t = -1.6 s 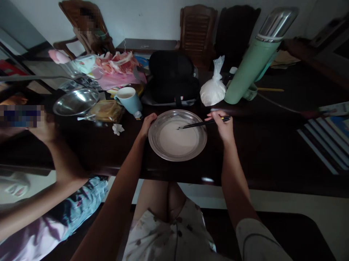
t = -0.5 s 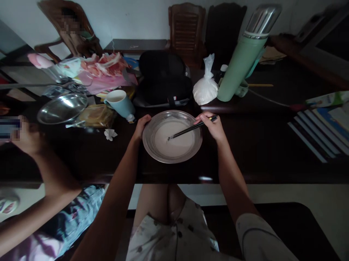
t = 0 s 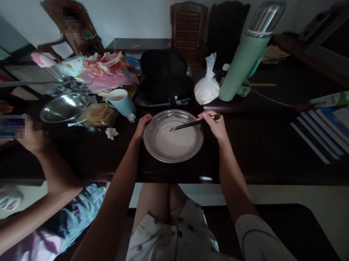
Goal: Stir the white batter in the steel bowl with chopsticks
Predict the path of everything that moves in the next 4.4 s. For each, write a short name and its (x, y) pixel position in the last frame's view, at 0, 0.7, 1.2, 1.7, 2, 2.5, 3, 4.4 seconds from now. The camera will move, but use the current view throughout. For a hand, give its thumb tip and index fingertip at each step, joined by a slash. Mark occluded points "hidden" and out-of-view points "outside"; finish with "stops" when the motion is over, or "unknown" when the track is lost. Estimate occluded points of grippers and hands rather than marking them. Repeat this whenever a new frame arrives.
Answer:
right hand: (204, 112)/(200, 117) (205, 112)/(199, 117) (203, 112)/(199, 117) (209, 109)/(203, 115) (204, 112)/(199, 117) (207, 110)/(201, 116) (206, 111)/(201, 117) (210, 108)/(204, 115)

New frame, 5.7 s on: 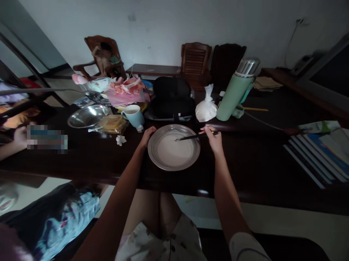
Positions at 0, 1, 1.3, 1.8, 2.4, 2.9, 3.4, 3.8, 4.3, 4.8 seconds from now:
pair of black chopsticks: (197, 136) (199, 142) (196, 139) (199, 142) (191, 140) (196, 138) (196, 143) (194, 143) (191, 142) (197, 139)

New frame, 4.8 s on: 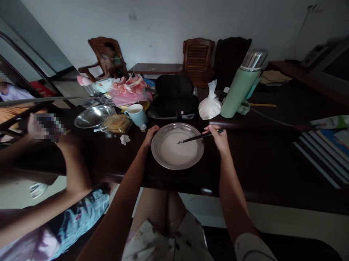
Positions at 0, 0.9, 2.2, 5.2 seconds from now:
pair of black chopsticks: (200, 137) (201, 140) (194, 141) (199, 138)

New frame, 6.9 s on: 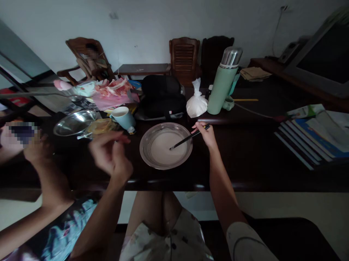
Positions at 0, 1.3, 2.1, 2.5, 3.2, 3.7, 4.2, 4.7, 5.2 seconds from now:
pair of black chopsticks: (190, 137) (190, 138) (188, 135) (188, 134) (181, 140) (183, 136) (188, 136) (190, 139) (185, 140)
left hand: (118, 131)/(116, 128) (149, 130)/(144, 136) stops
right hand: (194, 122)/(191, 129) (196, 122)/(192, 129) (193, 123)/(191, 129) (194, 122)/(191, 129) (187, 128)/(184, 133) (189, 126)/(187, 131) (193, 123)/(190, 130) (194, 122)/(191, 130) (190, 125)/(187, 131)

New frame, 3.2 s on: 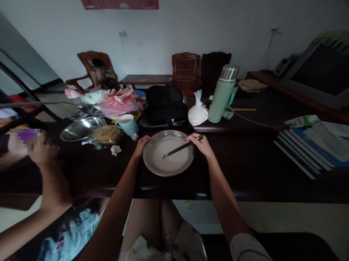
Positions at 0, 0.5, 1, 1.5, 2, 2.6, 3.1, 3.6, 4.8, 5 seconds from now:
pair of black chopsticks: (183, 146) (186, 143) (191, 143) (192, 146) (188, 147) (183, 144) (186, 142) (187, 142) (186, 149) (186, 143)
right hand: (189, 135)/(187, 140) (192, 134)/(190, 138) (196, 131)/(193, 137) (197, 130)/(193, 137) (192, 132)/(190, 139) (188, 136)/(186, 141) (191, 133)/(189, 138) stops

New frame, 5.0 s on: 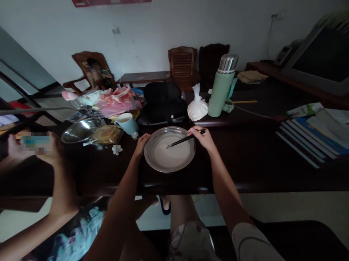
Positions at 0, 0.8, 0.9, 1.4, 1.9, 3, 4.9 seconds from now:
pair of black chopsticks: (187, 138) (185, 146) (182, 142) (186, 139) (191, 138) (182, 151) (189, 133)
left hand: (152, 134)/(148, 140) (152, 134)/(148, 141) (152, 135)/(148, 141) (151, 135)/(149, 140) (153, 133)/(149, 139) (157, 133)/(154, 137) unknown
right hand: (190, 128)/(188, 133) (190, 132)/(187, 136) (188, 133)/(186, 138) (191, 131)/(189, 133) (197, 125)/(194, 130) (185, 136)/(187, 141) (196, 124)/(192, 130)

